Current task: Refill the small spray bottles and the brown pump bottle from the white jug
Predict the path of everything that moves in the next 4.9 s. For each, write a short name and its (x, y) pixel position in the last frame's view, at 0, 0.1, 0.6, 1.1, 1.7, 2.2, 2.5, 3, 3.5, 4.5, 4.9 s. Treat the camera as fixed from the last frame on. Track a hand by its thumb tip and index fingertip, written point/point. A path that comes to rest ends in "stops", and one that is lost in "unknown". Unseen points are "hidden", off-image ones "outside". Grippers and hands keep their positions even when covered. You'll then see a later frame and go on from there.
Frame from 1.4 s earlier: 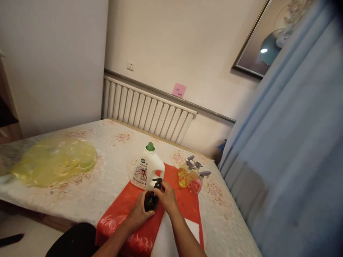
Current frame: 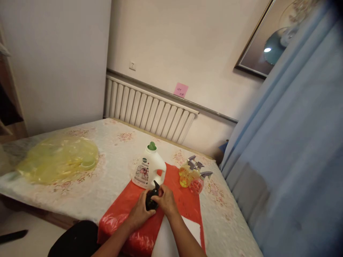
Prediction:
brown pump bottle: (152, 199) (152, 199) (152, 199) (152, 199) (152, 199) (151, 199) (151, 199) (151, 199) (151, 199) (154, 199) (168, 194)
left hand: (152, 210)/(151, 190) (152, 210)/(151, 190) (152, 209)/(151, 190) (152, 209)/(151, 190) (152, 209)/(151, 190) (152, 208)/(150, 189) (151, 208)/(150, 189) (152, 208)/(150, 189) (153, 207)/(150, 188) (124, 202)/(125, 206) (126, 200)/(127, 204)
right hand: (154, 197)/(158, 195) (154, 197)/(158, 195) (153, 196)/(155, 192) (153, 197)/(155, 191) (153, 197)/(154, 188) (154, 197)/(154, 188) (152, 196)/(154, 190) (153, 197)/(154, 192) (152, 194)/(155, 189) (157, 195)/(159, 196) (175, 188)/(177, 191)

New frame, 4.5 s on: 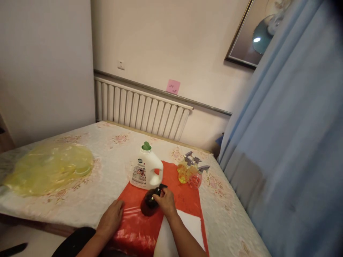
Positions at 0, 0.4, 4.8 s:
brown pump bottle: (153, 198) (167, 193) (193, 188)
left hand: (123, 205)/(124, 209) (124, 203)/(126, 206) (128, 201)/(127, 203)
right hand: (155, 195)/(157, 195) (172, 186)/(175, 188) (192, 212)/(189, 208)

